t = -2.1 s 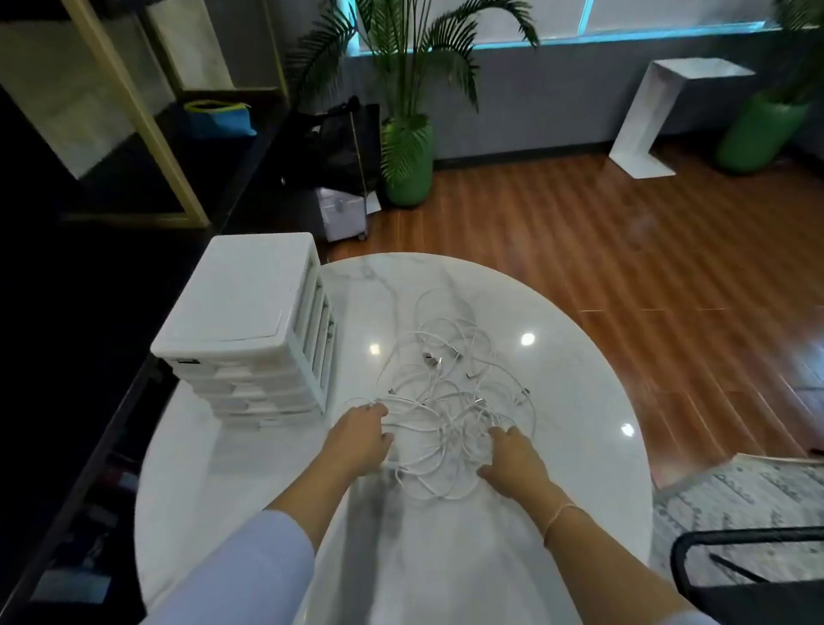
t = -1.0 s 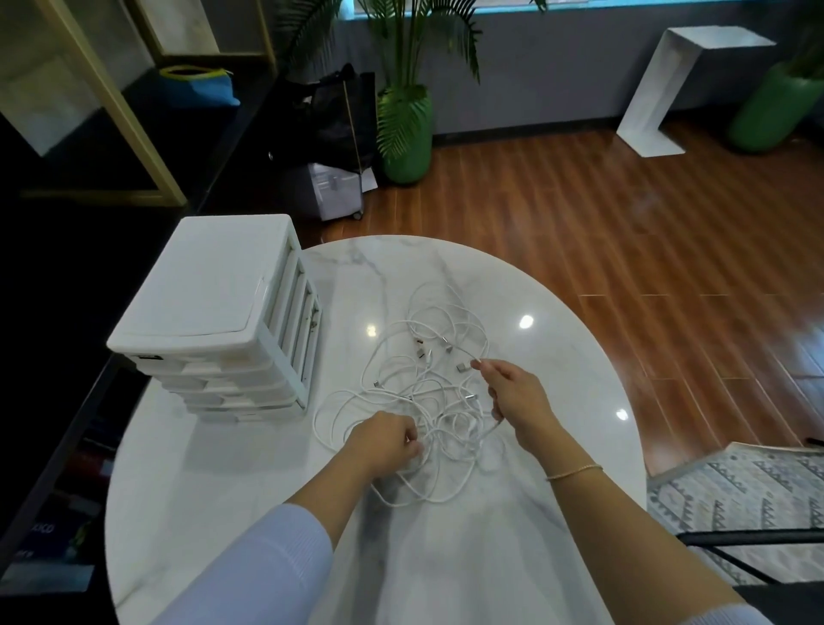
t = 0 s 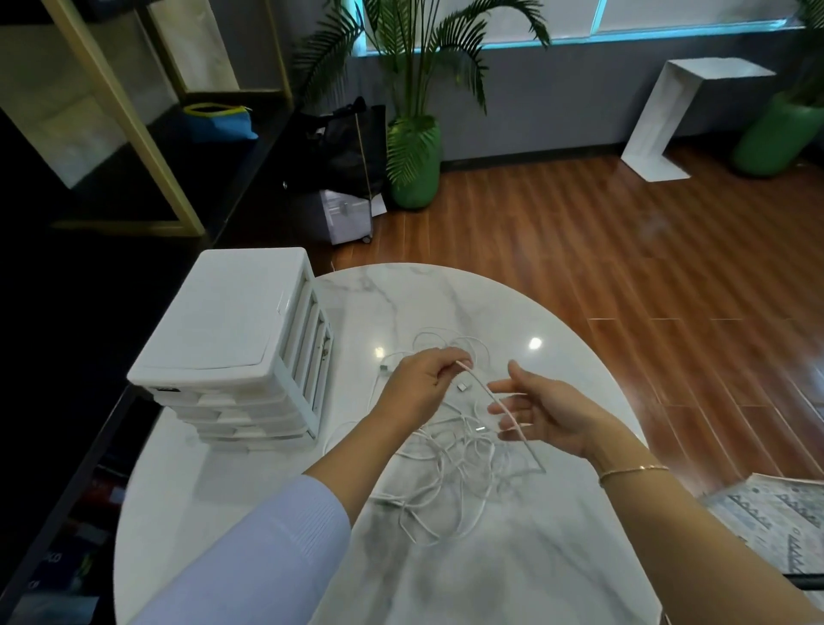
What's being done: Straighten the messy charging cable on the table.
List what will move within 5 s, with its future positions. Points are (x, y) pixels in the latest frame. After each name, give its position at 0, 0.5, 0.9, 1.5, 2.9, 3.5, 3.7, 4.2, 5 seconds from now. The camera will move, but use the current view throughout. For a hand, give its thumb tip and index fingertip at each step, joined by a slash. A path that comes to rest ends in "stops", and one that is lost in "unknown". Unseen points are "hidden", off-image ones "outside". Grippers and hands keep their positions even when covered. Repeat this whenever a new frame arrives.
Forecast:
tangled bunch of white charging cables: (444, 445) (449, 454) (449, 444) (450, 449) (427, 436) (408, 423) (402, 423) (423, 440) (430, 451)
left hand: (457, 360)/(468, 359) (455, 384)/(455, 342) (426, 351)/(430, 368) (438, 363)/(449, 362) (431, 319)/(445, 352) (357, 198)/(379, 232) (367, 214)/(387, 245) (425, 287)/(441, 320) (362, 468)/(364, 431)
right hand: (499, 370)/(487, 398) (473, 359)/(459, 361) (492, 309)/(478, 320) (469, 321)/(462, 329) (446, 413)/(439, 395) (480, 426)/(480, 407) (441, 408)/(445, 355) (428, 344)/(458, 334) (574, 443)/(553, 424)

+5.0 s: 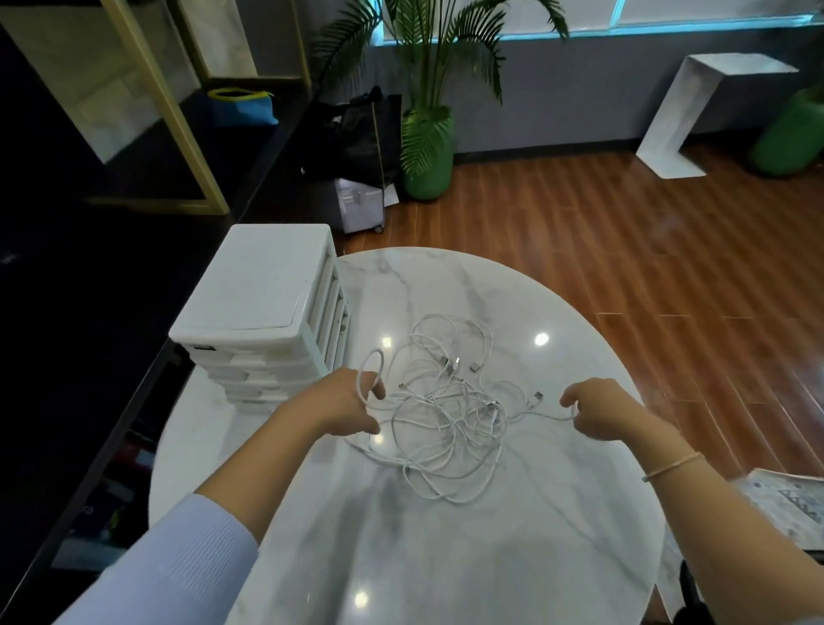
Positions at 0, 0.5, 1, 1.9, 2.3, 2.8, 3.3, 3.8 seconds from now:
tangled bunch of white charging cables: (444, 415) (440, 399) (449, 405) (445, 418) (438, 414) (438, 415) (435, 408) (433, 421)
left hand: (382, 425)/(383, 394) (357, 408)/(347, 432) (375, 385)/(344, 395) (359, 392)/(377, 401) (348, 390)/(366, 399) (342, 381)/(361, 389) (329, 367)/(350, 376) (365, 357)/(382, 359)
right hand: (580, 412)/(561, 396) (399, 389)/(390, 426) (353, 431)/(350, 439) (527, 398)/(526, 411) (507, 392)/(505, 397) (507, 340)/(498, 353) (500, 190)/(486, 196) (394, 316)/(404, 338)

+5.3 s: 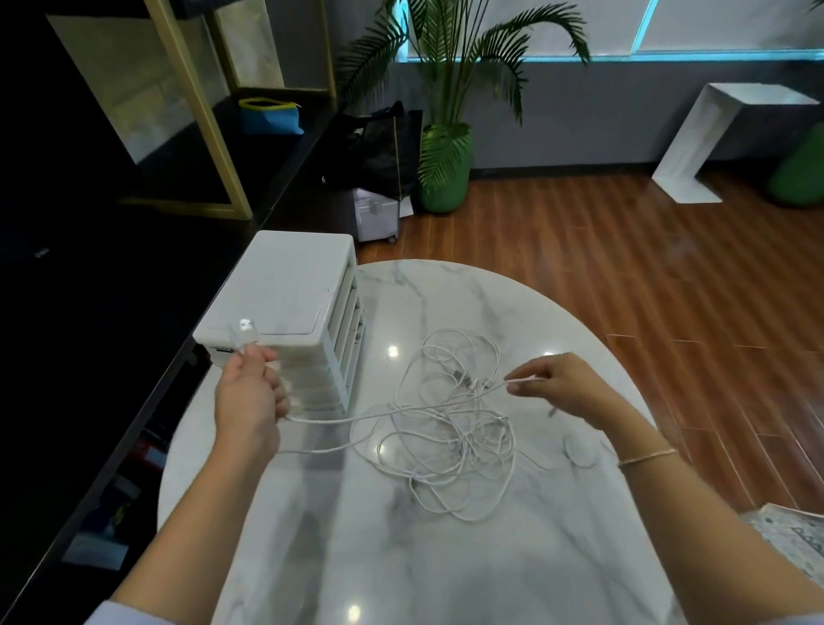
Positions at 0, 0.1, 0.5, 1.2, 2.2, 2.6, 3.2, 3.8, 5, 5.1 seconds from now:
tangled bunch of white charging cables: (444, 425) (445, 428) (427, 436) (431, 438) (441, 460) (440, 466) (426, 463) (445, 452) (427, 459) (427, 459)
left hand: (251, 345)/(272, 357) (246, 345)/(267, 356) (294, 352)/(311, 365) (189, 374)/(213, 384) (349, 377)/(363, 397) (351, 377)/(365, 397) (361, 379)/(374, 399) (363, 366)/(381, 385) (294, 369)/(303, 387) (295, 371)/(304, 389)
right hand: (504, 388)/(503, 384) (511, 396)/(509, 392) (436, 491)/(415, 392) (408, 540)/(416, 553) (432, 478)/(452, 496) (452, 409)/(458, 430) (457, 418)/(461, 426) (464, 320)/(470, 326) (498, 400)/(500, 396) (498, 381)/(504, 384)

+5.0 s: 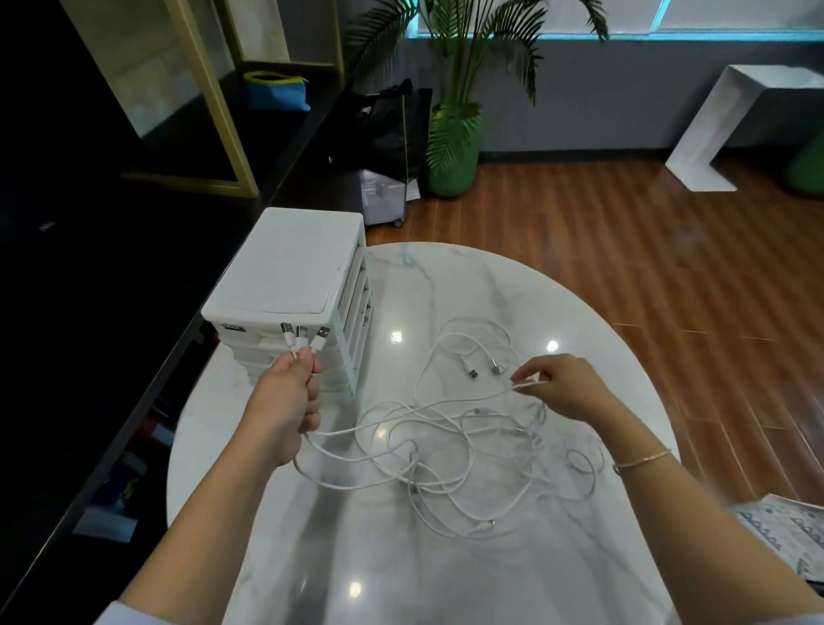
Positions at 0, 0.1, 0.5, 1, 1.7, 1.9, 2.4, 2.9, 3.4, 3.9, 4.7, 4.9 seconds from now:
tangled bunch of white charging cables: (438, 441) (438, 441) (436, 434) (437, 437) (453, 444) (455, 445) (460, 449) (459, 448) (444, 439) (444, 441) (438, 435) (436, 446)
left hand: (304, 348)/(314, 366) (304, 350)/(315, 368) (330, 353)/(341, 376) (392, 356)/(387, 367) (463, 369)/(437, 391) (459, 371)/(449, 387) (464, 379)/(454, 391) (467, 375)/(456, 390) (390, 388)/(384, 396) (334, 376)/(343, 395) (373, 324)/(368, 344) (368, 337)/(362, 352)
right hand: (510, 384)/(512, 380) (511, 364)/(516, 368) (494, 272)/(490, 275) (457, 277)/(448, 295) (447, 276)/(417, 311) (443, 278)/(417, 307) (461, 277)/(415, 308) (446, 334)/(442, 327) (593, 314)/(583, 305) (632, 278)/(665, 261) (543, 412)/(570, 449) (550, 515)/(548, 478)

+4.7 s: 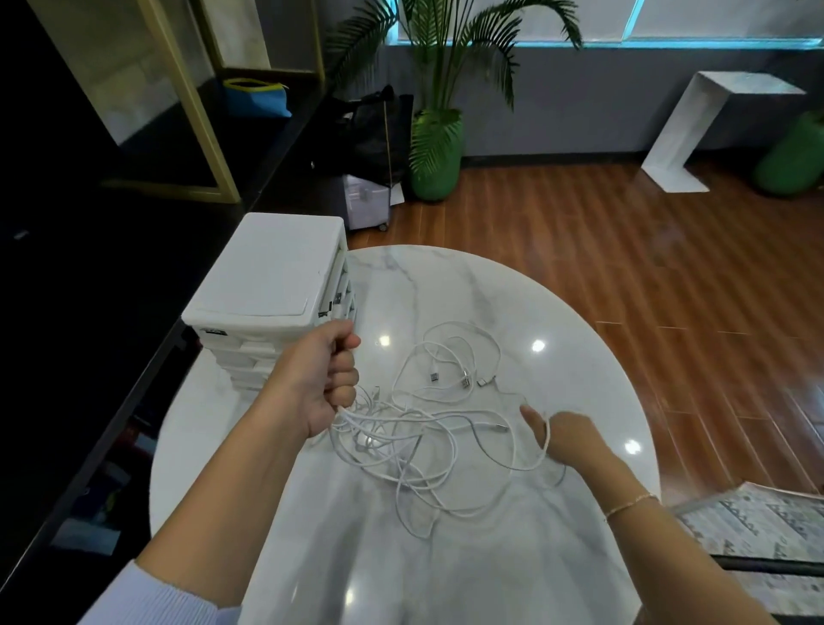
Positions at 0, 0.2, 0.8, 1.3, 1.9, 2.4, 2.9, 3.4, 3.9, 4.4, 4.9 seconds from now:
tangled bunch of white charging cables: (418, 432) (414, 440) (396, 446) (402, 459) (402, 471) (405, 461) (421, 456) (418, 446) (425, 431) (413, 441) (406, 463)
left hand: (352, 324)/(347, 344) (347, 337)/(341, 351) (260, 346)/(252, 355) (268, 379)/(270, 409) (294, 386)/(298, 414) (298, 383)/(300, 411) (315, 379)/(319, 407) (350, 370)/(356, 391) (349, 349)/(369, 369) (366, 346)/(391, 365) (324, 326)/(323, 365)
right hand: (521, 406)/(548, 441) (530, 506)/(528, 471) (392, 550)/(393, 558) (426, 584)/(420, 532) (393, 462)/(398, 448) (430, 394)/(434, 398) (484, 408)/(481, 419) (481, 387)/(476, 385) (461, 331)/(451, 328) (369, 369)/(380, 343) (360, 426)/(367, 440)

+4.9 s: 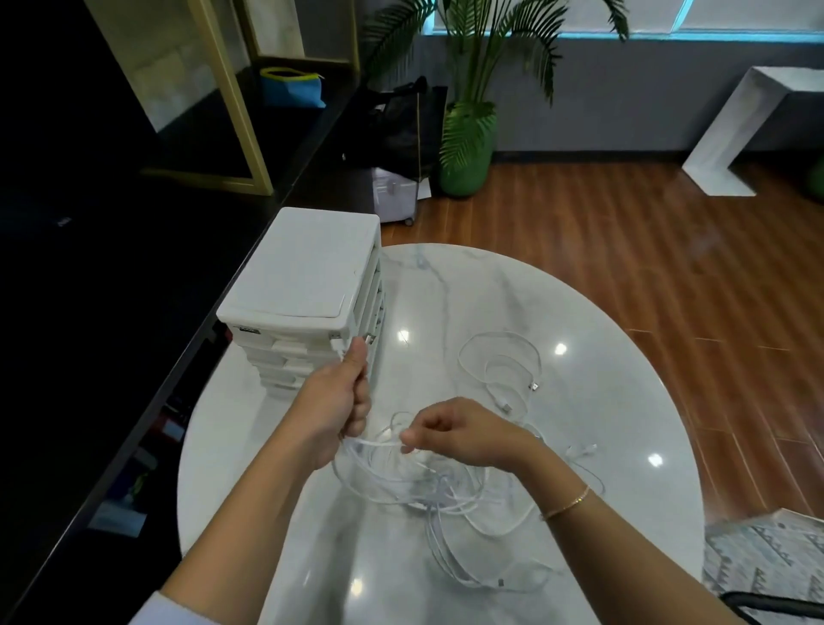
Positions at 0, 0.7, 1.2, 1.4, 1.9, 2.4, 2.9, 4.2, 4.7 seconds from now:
tangled bunch of white charging cables: (444, 483) (461, 491) (463, 492) (459, 487) (475, 492) (466, 478) (468, 484) (470, 489) (465, 481)
left hand: (363, 333)/(361, 375) (380, 377)/(342, 401) (383, 375)/(384, 394) (350, 377)/(339, 393) (434, 388)/(417, 348) (352, 335)/(347, 348) (352, 353)/(325, 356) (372, 409)/(367, 385) (381, 399)/(362, 384)
right hand: (396, 440)/(401, 454) (457, 336)/(484, 397) (478, 366)/(478, 363) (518, 371)/(538, 377) (431, 376)/(431, 396) (530, 387)/(539, 393) (568, 269)/(562, 316) (660, 192)/(649, 226) (559, 336)/(562, 323)

